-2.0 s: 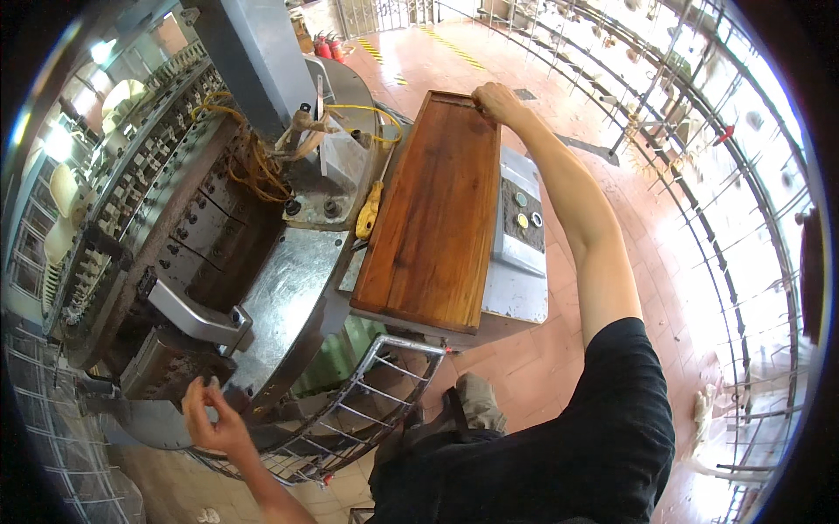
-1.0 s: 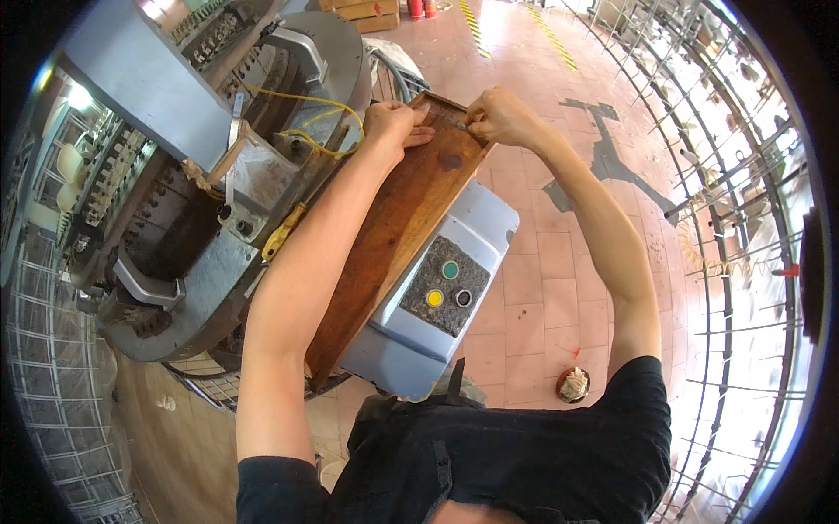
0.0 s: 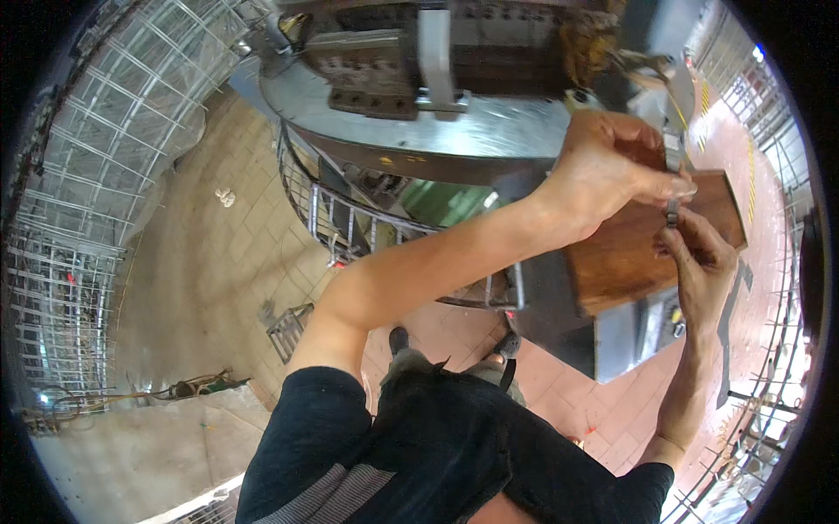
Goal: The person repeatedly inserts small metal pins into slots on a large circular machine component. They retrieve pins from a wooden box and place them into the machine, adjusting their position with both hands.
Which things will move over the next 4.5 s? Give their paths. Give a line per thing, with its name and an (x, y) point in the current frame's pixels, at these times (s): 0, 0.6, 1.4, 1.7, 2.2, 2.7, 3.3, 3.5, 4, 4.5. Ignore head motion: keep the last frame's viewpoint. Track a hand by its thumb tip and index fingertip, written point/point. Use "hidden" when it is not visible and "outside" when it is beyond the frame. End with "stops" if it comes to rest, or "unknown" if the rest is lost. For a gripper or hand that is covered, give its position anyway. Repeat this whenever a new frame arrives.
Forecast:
bunch of thin metal pins: (673, 183) (316, 102) (347, 37) hidden hidden hidden hidden hidden hidden hidden
left hand: (678, 184)/(674, 165) (286, 106)/(292, 99) (327, 43)/(332, 42) (348, 41)/(351, 43) (353, 44)/(358, 41) stops
right hand: (665, 229)/(667, 211) (309, 143)/(320, 141) (366, 61)/(374, 65) (382, 54)/(394, 53) (376, 52)/(387, 49) stops

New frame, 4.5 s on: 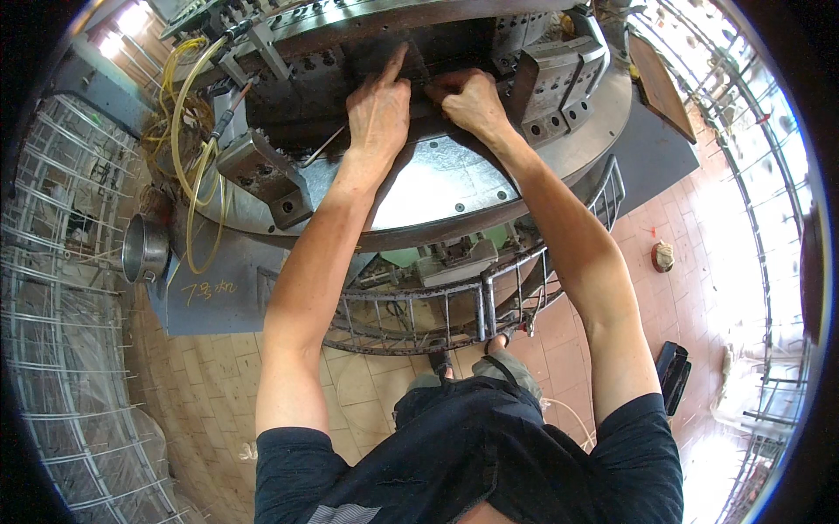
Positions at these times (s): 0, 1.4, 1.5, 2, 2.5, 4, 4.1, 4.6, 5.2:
left hand: (391, 97)/(394, 91) (394, 94)/(398, 87) (394, 95)/(397, 89) (393, 94)/(397, 89) (390, 88)/(394, 79) (378, 86)/(393, 70) (377, 79)/(391, 64) (368, 57)/(375, 47) (369, 62)/(380, 46)
right hand: (443, 95)/(438, 90) (443, 94)/(446, 93) (442, 94)/(445, 92) (441, 93)/(445, 90) (430, 100)/(431, 94) (425, 117)/(434, 115) (424, 115)/(432, 112) (399, 63)/(412, 63) (391, 55)/(426, 56)

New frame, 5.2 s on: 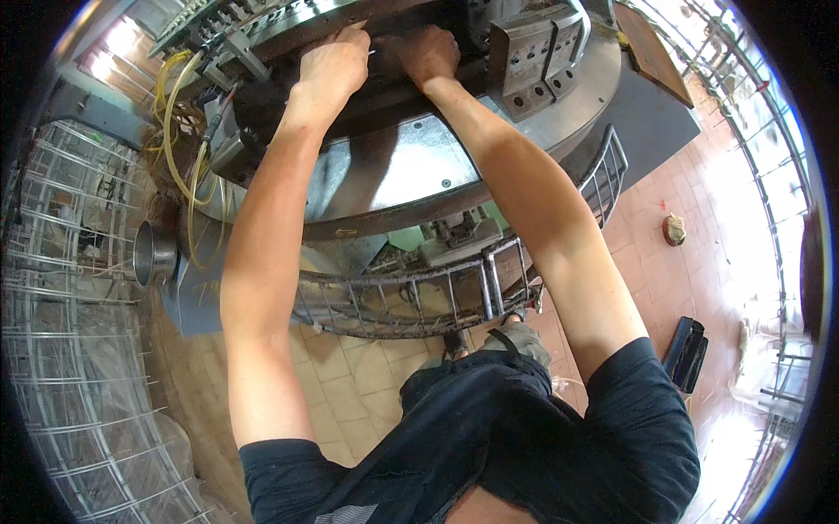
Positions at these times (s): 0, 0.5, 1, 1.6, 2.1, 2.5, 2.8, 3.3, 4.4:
bunch of thin metal pins: (370, 52) (371, 107) (369, 84) (407, 52) stops
left hand: (350, 53)/(360, 37) (372, 84)/(372, 78) (363, 75)/(357, 71) (398, 55)/(393, 48) (394, 69)/(397, 55) (394, 69)/(400, 56) (393, 73)/(403, 59) (399, 79)/(407, 61) (396, 82)/(405, 68)
right hand: (373, 45)/(409, 42) (378, 39)/(375, 46) (383, 53)/(382, 59) (427, 77)/(431, 82) (428, 69)/(430, 64) stops

